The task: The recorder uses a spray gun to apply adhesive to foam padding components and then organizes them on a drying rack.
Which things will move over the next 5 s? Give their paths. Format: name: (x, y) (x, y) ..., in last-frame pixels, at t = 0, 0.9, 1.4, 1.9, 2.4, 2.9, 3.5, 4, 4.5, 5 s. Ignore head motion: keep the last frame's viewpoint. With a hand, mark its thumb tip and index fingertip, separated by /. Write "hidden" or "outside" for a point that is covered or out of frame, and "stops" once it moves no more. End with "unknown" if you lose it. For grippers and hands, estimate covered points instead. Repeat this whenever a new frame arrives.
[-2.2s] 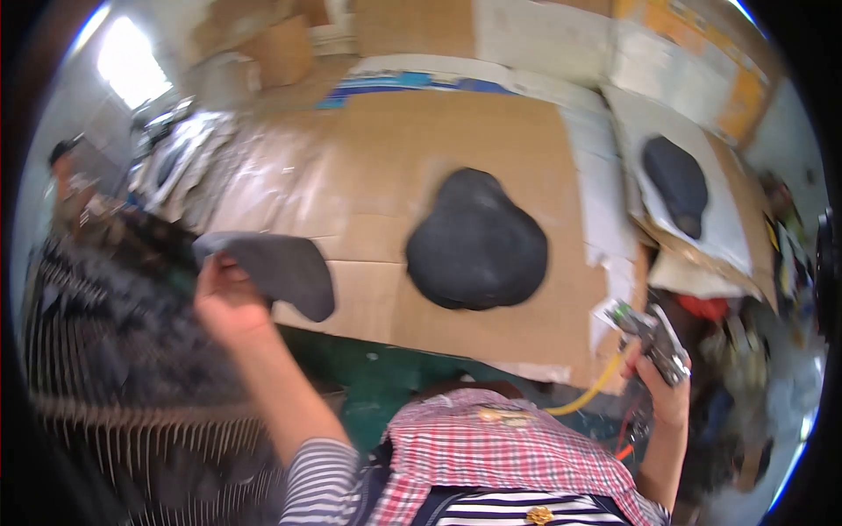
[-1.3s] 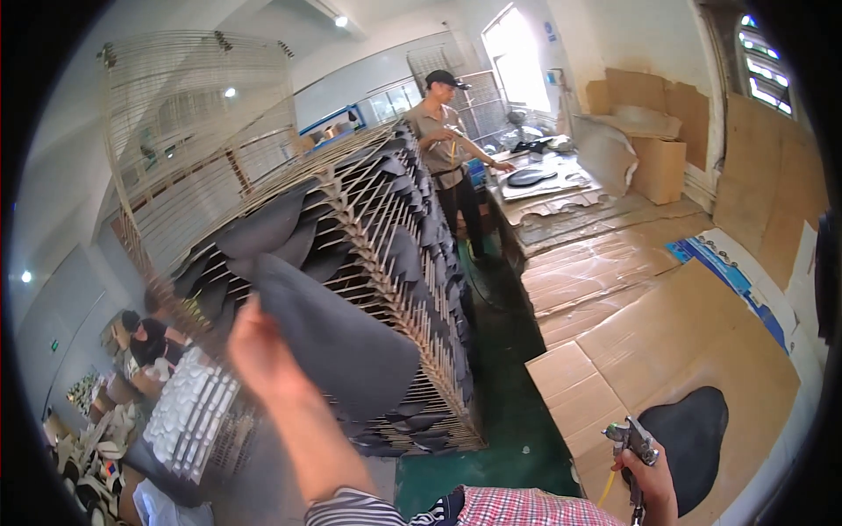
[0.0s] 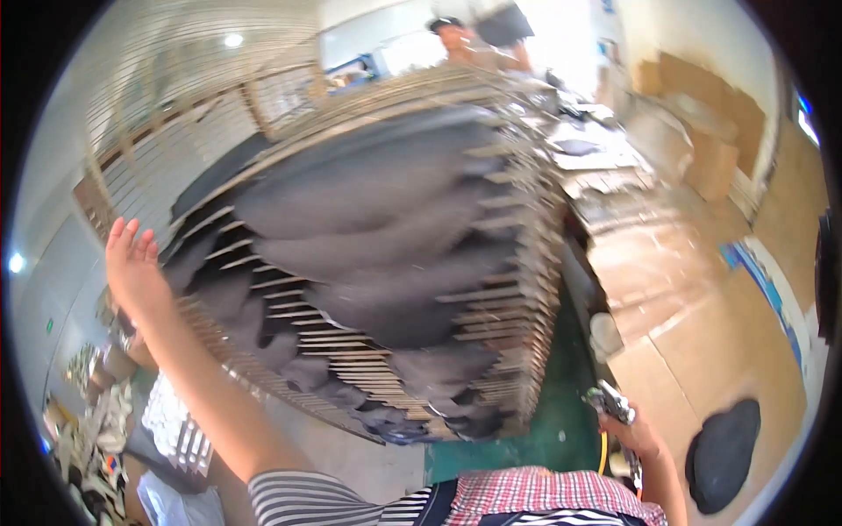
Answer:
metal spray gun: (613, 404) outside (711, 501) (720, 474) (688, 442) (730, 504) hidden hidden hidden hidden
black saddle-shaped sheet: (724, 454) (732, 444) (795, 353) outside (359, 104) hidden hidden hidden hidden hidden
left hand: (123, 233)/(122, 221) (690, 420)/(690, 417) (776, 273)/(780, 281) outside (232, 99)/(230, 110) (727, 31)/outside (700, 433)/(705, 421) (678, 452)/(682, 442) (694, 446)/(695, 440) (703, 435)/(709, 424)
right hand: (600, 422)/(602, 398) outside (699, 509)/(709, 494) (710, 486)/(714, 466) (677, 459)/(682, 436) (717, 518)/(732, 495) unknown

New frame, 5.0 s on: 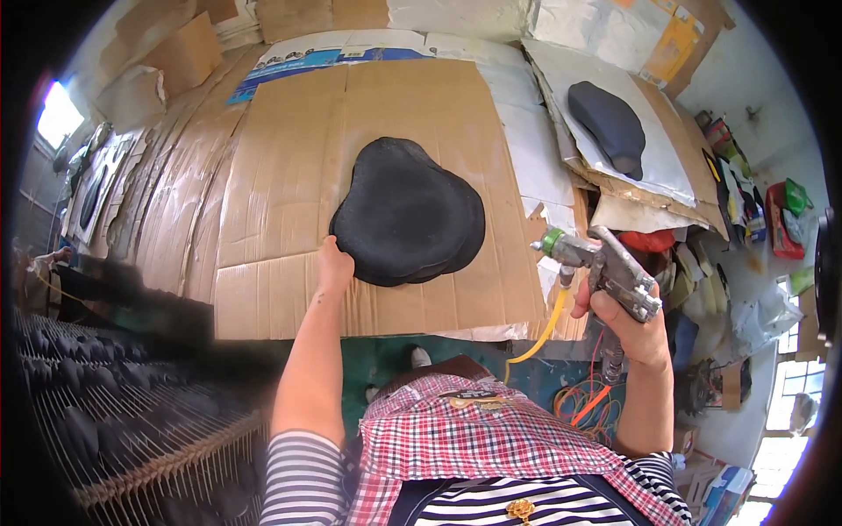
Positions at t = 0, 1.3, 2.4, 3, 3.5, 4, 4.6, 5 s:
metal spray gun: (612, 268) (635, 317) (647, 331) (596, 302) (631, 344) (624, 336) (639, 333) (642, 306)
black saddle-shaped sheet: (405, 212) (413, 212) (299, 166) (192, 288) (208, 277) (220, 294) (212, 280) (222, 286)
left hand: (338, 252)/(334, 236) (358, 229)/(359, 233) (198, 147)/(202, 141) (136, 293)/(137, 287) (140, 292)/(141, 281) (141, 302)/(144, 290) (138, 291)/(141, 276) (148, 288)/(150, 279)
right hand: (597, 299)/(593, 255) (618, 348)/(622, 295) (633, 362)/(638, 304) (574, 342)/(579, 280) (615, 372)/(619, 321) (610, 369)/(607, 311) (624, 365)/(627, 308) (626, 338)/(628, 282)

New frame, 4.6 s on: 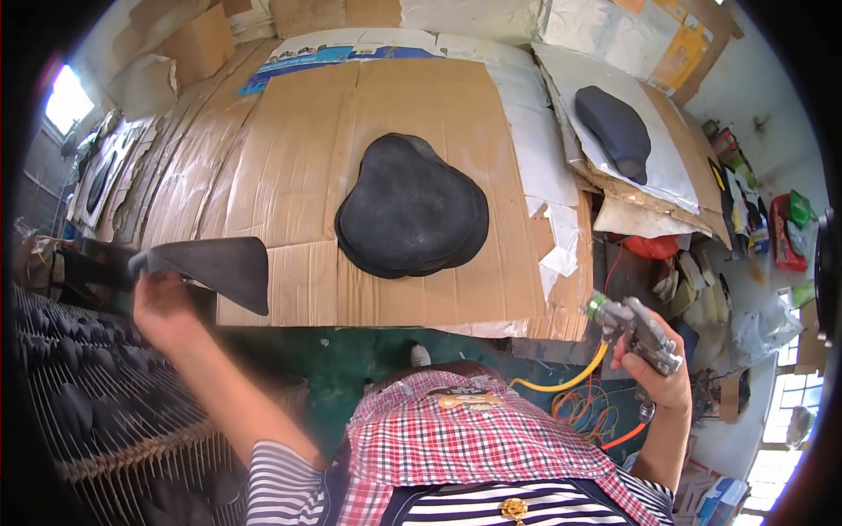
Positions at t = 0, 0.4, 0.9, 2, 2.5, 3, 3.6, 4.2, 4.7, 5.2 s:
metal spray gun: (638, 331) (641, 303) (583, 281) (246, 279) (202, 291) (290, 289) (558, 282) (460, 253) (427, 257) (333, 385)
black saddle-shaped sheet: (410, 206) (410, 206) (410, 206) (410, 206) (410, 206) (410, 206) (424, 211) (311, 117) hidden hidden
left hand: (139, 276)/(142, 261) (149, 273)/(152, 264) (109, 287)/(98, 282) unknown
right hand: (621, 363)/(626, 306) (624, 335)/(628, 279) (576, 309)/(562, 272) (252, 305)/(244, 293) (202, 315)/(200, 295) (290, 317)/(279, 292) (548, 296)/(549, 275) (461, 273)/(446, 250) (437, 279)/(420, 275) (352, 410)/(331, 397)

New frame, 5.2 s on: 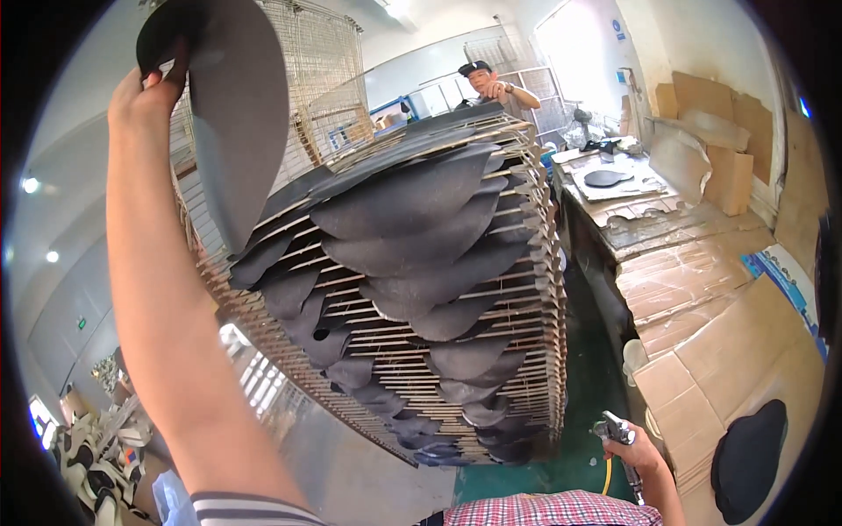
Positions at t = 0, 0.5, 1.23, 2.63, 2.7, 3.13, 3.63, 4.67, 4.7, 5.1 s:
metal spray gun: (616, 429) (603, 389) (594, 386) (531, 461) (521, 467) (511, 473) (489, 476) (478, 487) (478, 488) (492, 491)
black saddle-shaped sheet: (234, 112) (267, 114) (267, 205) stops
left hand: (144, 58)/(154, 41) (226, 65)/(227, 58) (199, 109)/(196, 111) outside/(159, 525) (173, 523)/(154, 516) (175, 519)/(150, 506) (221, 503)/(218, 500) (272, 485)/(267, 483) (274, 486)/(269, 483) (288, 484)/(283, 481)
right hand: (604, 445)/(604, 431) (591, 399)/(595, 391) (581, 397)/(587, 385) (520, 477)/(521, 464) (509, 482)/(510, 467) (497, 487)/(500, 473) (477, 492)/(479, 477) (474, 502)/(473, 491) (474, 503)/(473, 492) (484, 507)/(486, 496)

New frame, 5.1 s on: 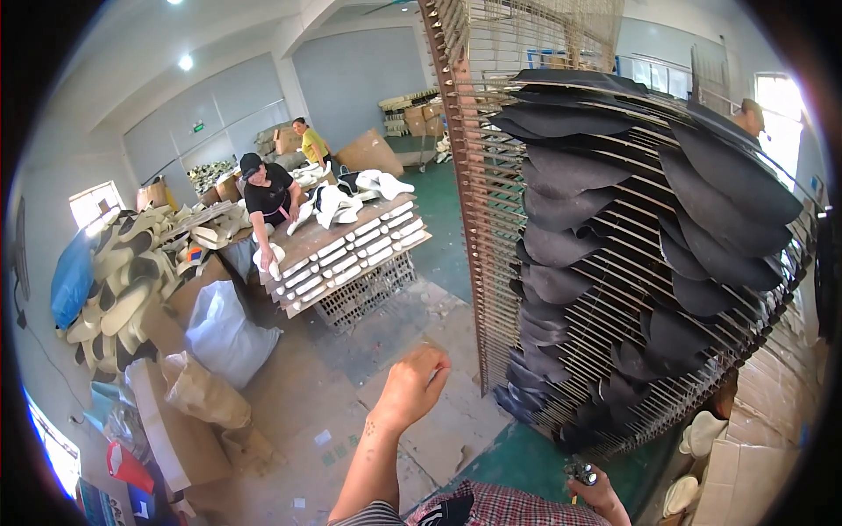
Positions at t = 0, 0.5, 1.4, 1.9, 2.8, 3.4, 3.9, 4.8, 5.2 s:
metal spray gun: (583, 471) (584, 478) (588, 484) (594, 488) (598, 481) (601, 479) (601, 480) stops
left hand: (444, 372)/(442, 367) (463, 380)/(463, 376) (486, 390)/(487, 387) (503, 397)/(500, 395) (509, 395)/(508, 389) (525, 391)/(524, 385) (529, 386)/(527, 384) (523, 395)/(523, 389) (525, 399)/(521, 390)
right hand: (568, 482)/(572, 472) (569, 489)/(575, 476) (576, 495)/(582, 480) (579, 498)/(587, 482) stops

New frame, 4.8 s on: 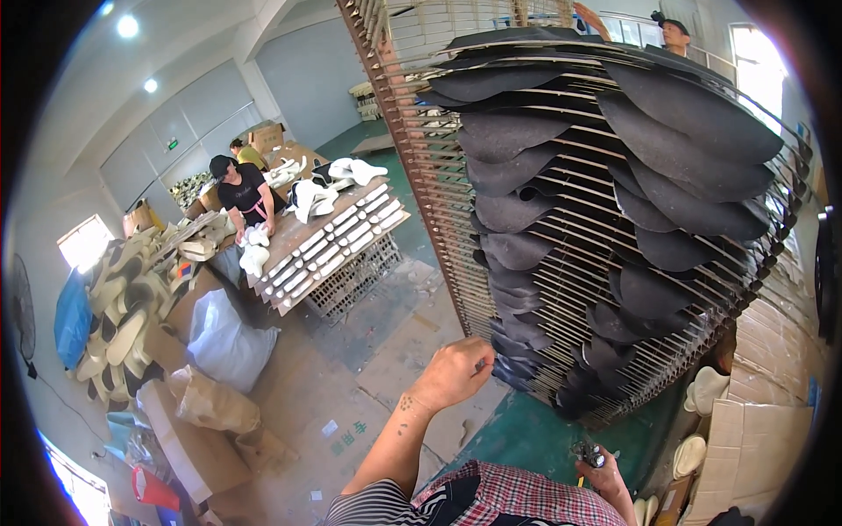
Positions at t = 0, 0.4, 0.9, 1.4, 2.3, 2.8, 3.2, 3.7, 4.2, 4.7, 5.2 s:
metal spray gun: (592, 454) (592, 454) (590, 453) (590, 451) (597, 461) (599, 459) (619, 484) hidden hidden hidden hidden
left hand: (486, 368)/(485, 362) (489, 372)/(482, 363) (495, 380)/(493, 358) (478, 373)/(479, 368) (498, 379)/(495, 374) (503, 366)/(506, 362) (581, 384)/(573, 382) (726, 467)/(726, 466) (729, 507)/(733, 505) (722, 491)/(726, 489) (715, 499)/(717, 498)
right hand: (576, 465)/(583, 448) (576, 464)/(583, 447) (576, 464)/(583, 446) (576, 463)/(581, 444) (582, 470)/(587, 456) (583, 469)/(588, 455) (601, 496)/(612, 475) unknown

